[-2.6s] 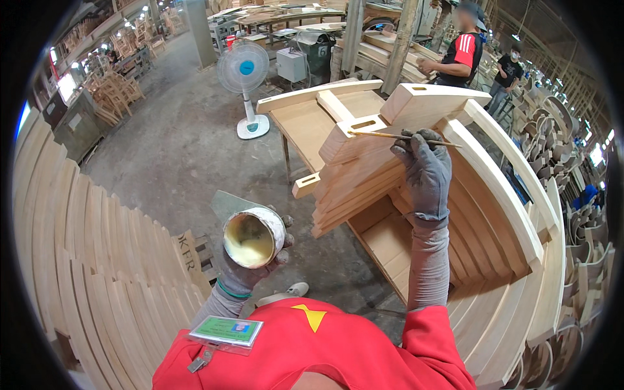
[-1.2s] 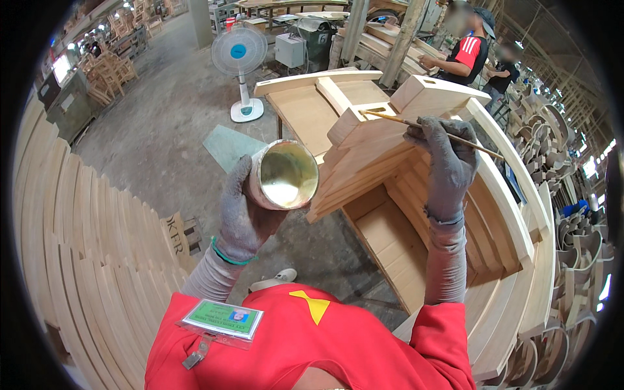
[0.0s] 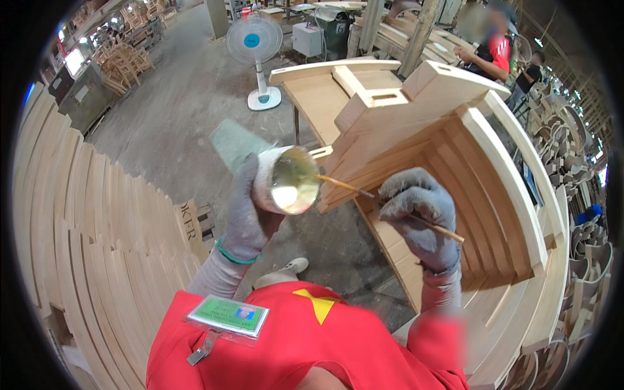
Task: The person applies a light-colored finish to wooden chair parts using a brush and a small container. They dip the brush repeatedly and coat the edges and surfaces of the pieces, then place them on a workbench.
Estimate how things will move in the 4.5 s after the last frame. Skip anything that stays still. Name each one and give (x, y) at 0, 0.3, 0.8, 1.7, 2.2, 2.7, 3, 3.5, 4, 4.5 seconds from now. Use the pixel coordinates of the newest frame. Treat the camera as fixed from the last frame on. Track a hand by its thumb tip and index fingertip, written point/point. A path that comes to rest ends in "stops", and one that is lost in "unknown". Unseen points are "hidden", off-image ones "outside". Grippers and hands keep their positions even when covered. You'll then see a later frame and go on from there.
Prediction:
small round glue can with flat scraper: (287, 180) (232, 174) (160, 178) (152, 110) (196, 66) (240, 37) (257, 31) (275, 26) (294, 23) (295, 24)
thin wooden brush: (392, 206) (311, 172) (198, 152) (169, 104) (213, 65) hidden hidden hidden hidden hidden
left hand: (245, 160)/(284, 150) (212, 172)/(244, 156) (174, 184)/(169, 162) (146, 104)/(159, 99) (191, 62)/(204, 60) (238, 32)/(249, 33) (253, 25)/(265, 27) (275, 25)/(284, 25) (302, 21)/(313, 24) (308, 28)/(318, 29)
right hand: (386, 217)/(391, 212) (323, 184)/(319, 171) (181, 158)/(182, 151) (315, 89)/(326, 90) (337, 114)/(352, 119) (335, 99)/(347, 103) (328, 101)/(339, 99) (350, 121)/(360, 131) (345, 113)/(357, 122) (343, 113)/(355, 118)

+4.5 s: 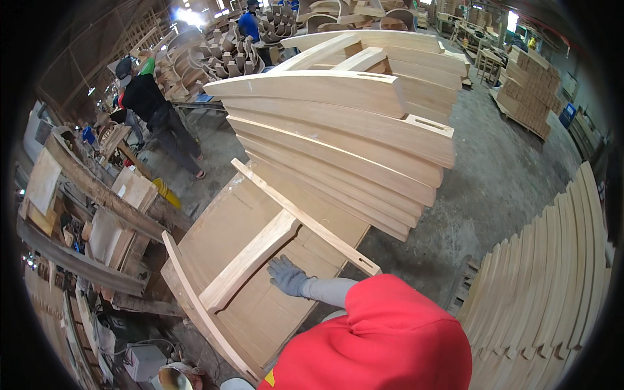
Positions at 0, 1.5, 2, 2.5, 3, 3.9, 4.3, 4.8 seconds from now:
small round glue can with flat scraper: (176, 378) outside outside outside outside outside stops
thin wooden brush: hidden (204, 379) outside outside outside (204, 382) (207, 383) (209, 383)
left hand: (177, 357)/(167, 342) outside outside outside outside outside stops
right hand: (271, 282)/(269, 267) (264, 282)/(259, 280) (233, 273)/(226, 268) (138, 209)/(140, 206) (170, 206)/(141, 228) (255, 270)/(254, 282) stops

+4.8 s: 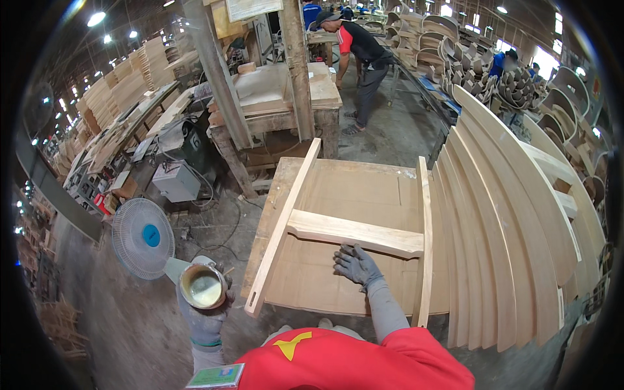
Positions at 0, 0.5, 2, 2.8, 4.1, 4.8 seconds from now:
small round glue can with flat scraper: (203, 286) (196, 289) (197, 285) (191, 292) (189, 277) (191, 280)
left hand: (181, 280)/(202, 267) (175, 282)/(190, 268) (179, 281)/(196, 267) (168, 289)/(190, 272) (193, 281)/(194, 260) (175, 271)/(195, 259)

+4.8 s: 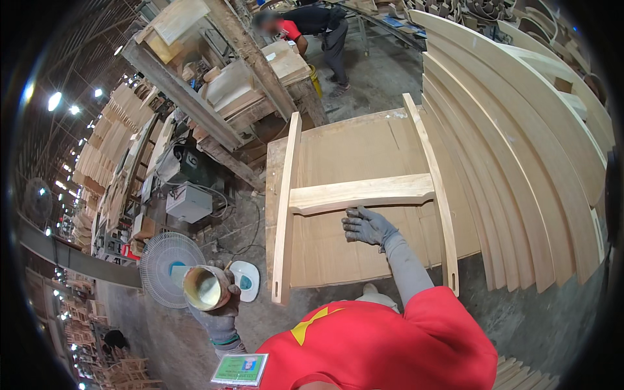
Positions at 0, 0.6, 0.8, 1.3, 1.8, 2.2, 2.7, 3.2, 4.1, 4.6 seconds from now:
thin wooden brush: (227, 266) (227, 263) (228, 262) (227, 265) (225, 268) (228, 271) (226, 275) (225, 276) (219, 276) (220, 267)
left hand: (190, 285)/(205, 268) (201, 286)/(206, 268) (192, 281)/(205, 265) (211, 285)/(205, 271) (195, 290)/(198, 272) (193, 292)/(203, 275) (191, 295)/(204, 278) (189, 297)/(204, 279) (186, 299)/(197, 281) (181, 291)/(195, 272)

